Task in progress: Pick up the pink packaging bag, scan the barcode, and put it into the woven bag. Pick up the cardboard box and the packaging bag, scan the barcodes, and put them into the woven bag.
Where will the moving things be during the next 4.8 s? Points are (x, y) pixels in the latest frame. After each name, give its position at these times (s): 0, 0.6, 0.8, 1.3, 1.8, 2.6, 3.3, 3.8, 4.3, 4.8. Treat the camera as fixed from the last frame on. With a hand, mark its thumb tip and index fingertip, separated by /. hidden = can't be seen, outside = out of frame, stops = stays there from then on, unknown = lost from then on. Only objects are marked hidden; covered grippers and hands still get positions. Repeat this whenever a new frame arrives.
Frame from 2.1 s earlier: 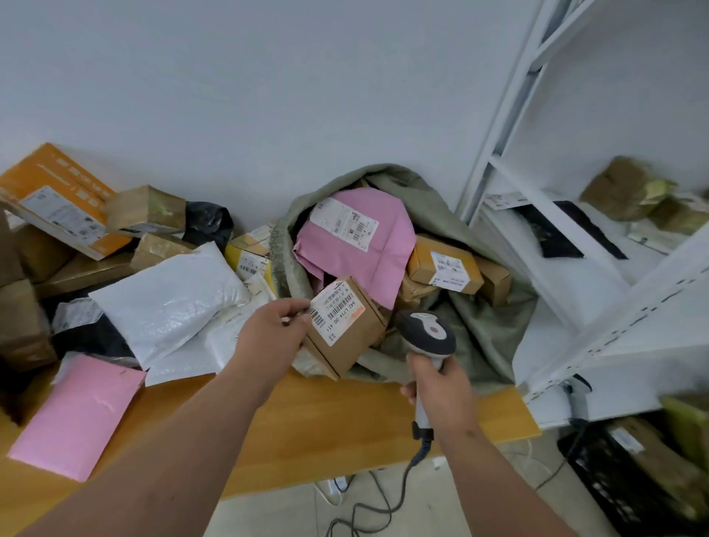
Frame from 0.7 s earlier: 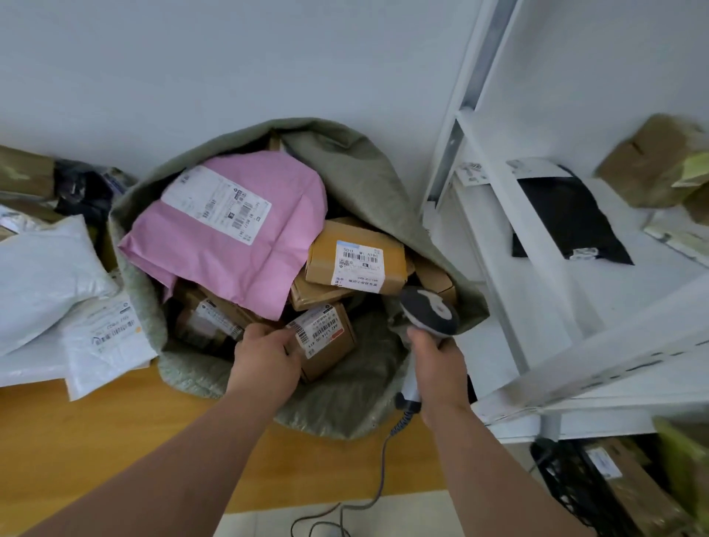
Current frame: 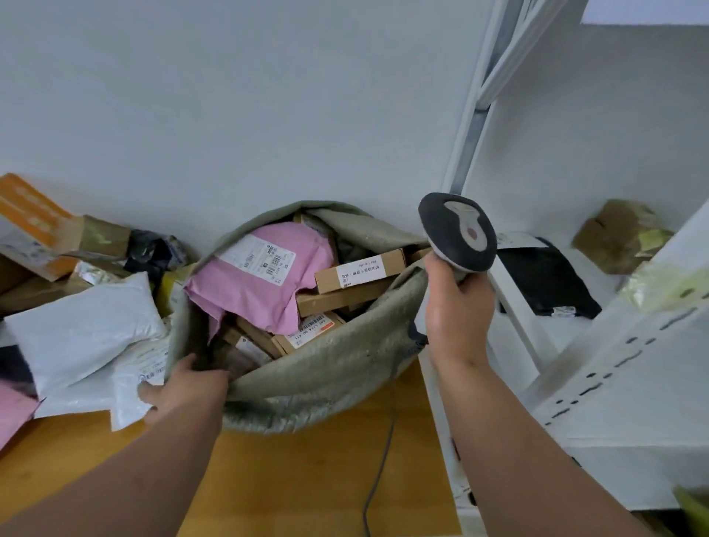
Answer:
handheld barcode scanner: (455, 246) (471, 143) (480, 241) (500, 270) (456, 277) (299, 319) (126, 331) (87, 287) (66, 220) (73, 201)
green woven bag: (301, 319) (352, 313) (351, 350) (353, 353) (369, 358) (372, 336) stops
left hand: (226, 374)/(199, 351) (319, 304)/(311, 263) (297, 355)/(281, 337) (235, 351)/(227, 312) (265, 342)/(256, 303) (219, 343)/(211, 316) (27, 383)/(18, 365) (3, 339)/outside (24, 257)/(22, 250) (63, 244)/(71, 249)
right hand: (428, 256)/(431, 260) (445, 163)/(449, 183) (465, 244)/(464, 255) (476, 276)/(479, 289) (431, 283)/(434, 296) (281, 325)/(292, 332) (106, 343)/(116, 347) (73, 296)/(80, 298) (54, 230)/(58, 228) (62, 209)/(68, 208)

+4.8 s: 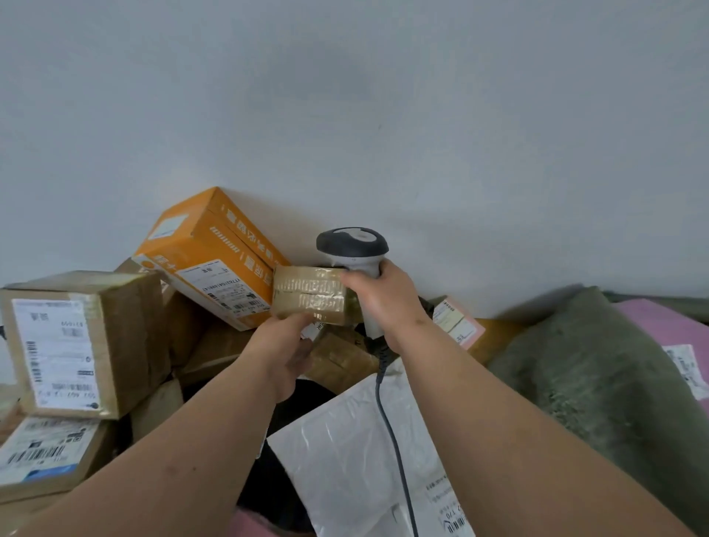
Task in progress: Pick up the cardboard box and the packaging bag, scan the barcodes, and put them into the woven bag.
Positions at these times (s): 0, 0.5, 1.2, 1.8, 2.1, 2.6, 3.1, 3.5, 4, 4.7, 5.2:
handheld barcode scanner: (356, 259) (392, 302) (565, 424) outside outside outside outside outside outside outside outside
taped cardboard box with 010 label: (315, 295) (320, 305) (428, 402) (536, 482) (515, 497) (414, 453) (423, 449) (436, 439) (500, 421) outside outside
left hand: (318, 313)/(308, 309) (335, 301)/(310, 312) (499, 444)/(454, 414) outside outside outside outside outside outside/(528, 519) outside outside
right hand: (341, 272)/(348, 269) (374, 309)/(384, 307) (540, 430)/(544, 401) outside/(675, 501) outside outside outside outside outside outside outside

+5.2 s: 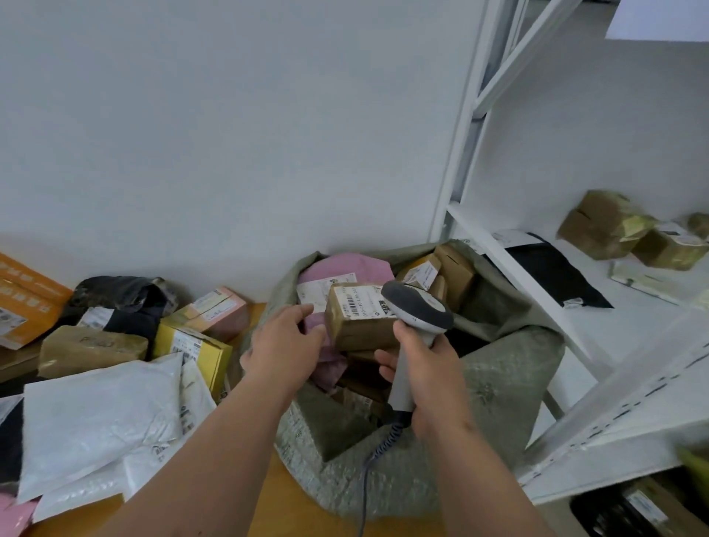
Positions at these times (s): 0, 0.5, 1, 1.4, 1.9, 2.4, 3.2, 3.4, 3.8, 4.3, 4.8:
handheld barcode scanner: (417, 321) (336, 314) (155, 357) (113, 385) (123, 391) (183, 375) (199, 429) (167, 449) (124, 480) (137, 468) (300, 422)
puffy white packaging bag: (102, 421) (102, 421) (102, 421) (102, 421) (95, 410) (81, 398) (84, 419) (71, 420) (48, 433) (50, 417) (185, 331)
left hand: (323, 322)/(315, 299) (260, 326)/(249, 310) (74, 398)/(67, 383) (32, 439)/(14, 424) (40, 425)/(46, 421) (5, 410)/(32, 397) (15, 465)/(7, 453) outside outside outside (95, 357)/(88, 346)
right hand: (397, 317)/(406, 309) (315, 316)/(316, 320) (131, 365)/(144, 363) (89, 393)/(108, 388) (106, 396)/(115, 396) (157, 381)/(164, 384) (178, 448)/(172, 463) (148, 475)/(138, 491) (107, 506)/outside (112, 500)/(115, 503) (274, 431)/(276, 436)

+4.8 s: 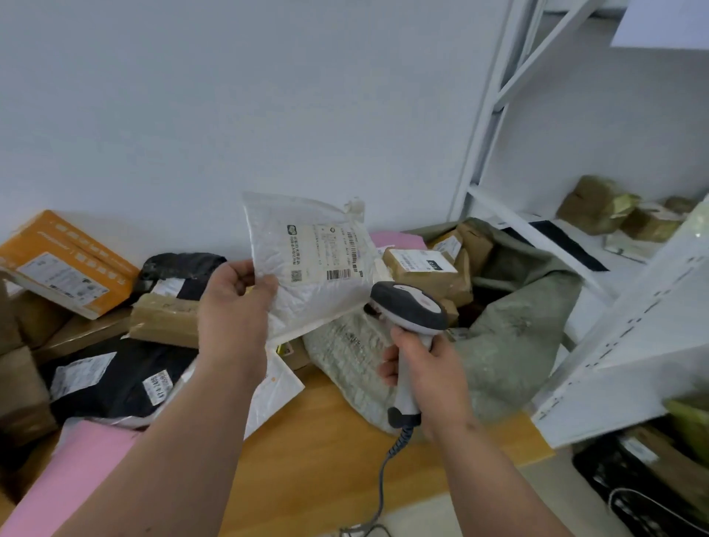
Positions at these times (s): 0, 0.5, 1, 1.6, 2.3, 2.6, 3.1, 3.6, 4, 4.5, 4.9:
handheld barcode scanner: (410, 321) (534, 284) (541, 285) (427, 281) (280, 356) (285, 358) (279, 365) (269, 363) (252, 372) (248, 381) (241, 384)
puffy white packaging bag: (312, 264) (468, 235) (483, 300) (440, 314) stops
small flat white packaging bag: (271, 387) (271, 387) (271, 387) (271, 387) (271, 387) (271, 387) (235, 383) (198, 360) (186, 359) (176, 367) (167, 369)
left hand: (270, 272)/(267, 263) (434, 242)/(443, 234) (464, 310)/(465, 302) (351, 274)/(357, 265) (190, 405)/(185, 403) (203, 416)/(192, 418) (213, 408)/(213, 405) (173, 387)/(179, 377) (156, 388)/(164, 378) (148, 396)/(155, 385) (138, 398)/(146, 387)
right hand: (392, 328)/(391, 333) (517, 287)/(511, 292) (526, 289)/(524, 295) (416, 288)/(413, 294) (267, 370)/(270, 374) (276, 370)/(279, 366) (270, 375)/(272, 374) (264, 380)/(267, 386) (246, 392)/(253, 400) (243, 404)/(246, 410) (235, 407)/(238, 410)

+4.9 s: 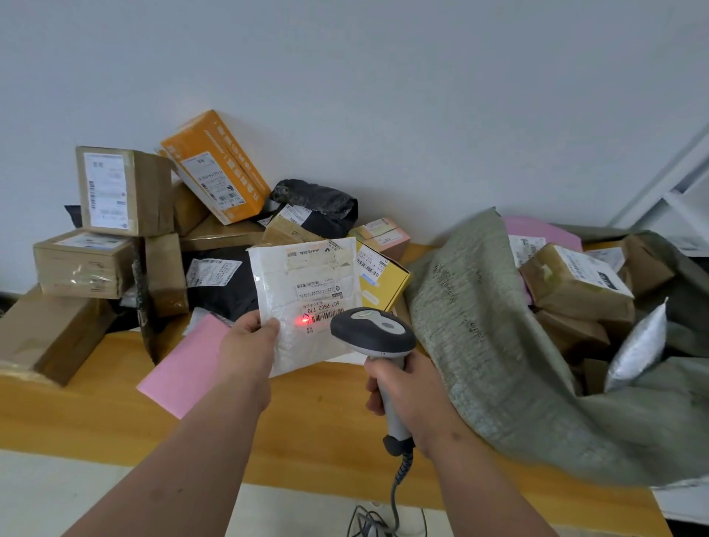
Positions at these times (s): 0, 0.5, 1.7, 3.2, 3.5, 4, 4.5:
handheld barcode scanner: (376, 345) (400, 332) outside (411, 271) (408, 245) (398, 250) (396, 260)
small flat white packaging bag: (306, 303) (322, 289) (614, 271) (622, 314) stops
flat yellow box: (381, 277) (381, 277) (381, 277) (381, 277) (381, 277) (381, 277) (362, 278)
left hand: (274, 321)/(284, 314) (289, 302)/(300, 298) (590, 277)/(598, 282) (329, 284)/(324, 277) (339, 277)/(332, 273) (367, 267)/(357, 272) (365, 282)/(364, 280)
right hand: (367, 367)/(366, 369) (388, 353)/(387, 359) (692, 289)/(676, 298) (397, 279)/(400, 284) (398, 253)/(400, 256) (389, 252)/(391, 250) (381, 258)/(382, 264)

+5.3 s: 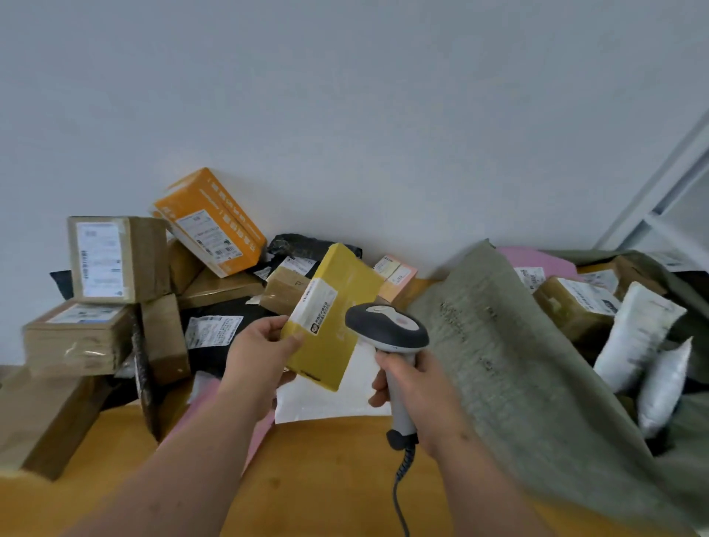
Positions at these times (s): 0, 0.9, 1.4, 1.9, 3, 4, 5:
handheld barcode scanner: (389, 341) (431, 381) (521, 410) (568, 432) (554, 381) outside outside
flat yellow box: (330, 314) (367, 322) (424, 342) (453, 357) (460, 289) outside outside
left hand: (299, 330)/(291, 315) (316, 351)/(308, 309) (375, 381)/(372, 347) (400, 398)/(395, 361) (420, 318)/(399, 280) (704, 314)/(678, 279) (601, 334)/(591, 322)
right hand: (378, 356)/(378, 363) (419, 403)/(415, 399) (514, 437)/(522, 460) (557, 456)/(582, 492) (541, 398)/(537, 403) outside (699, 362)/(694, 367)

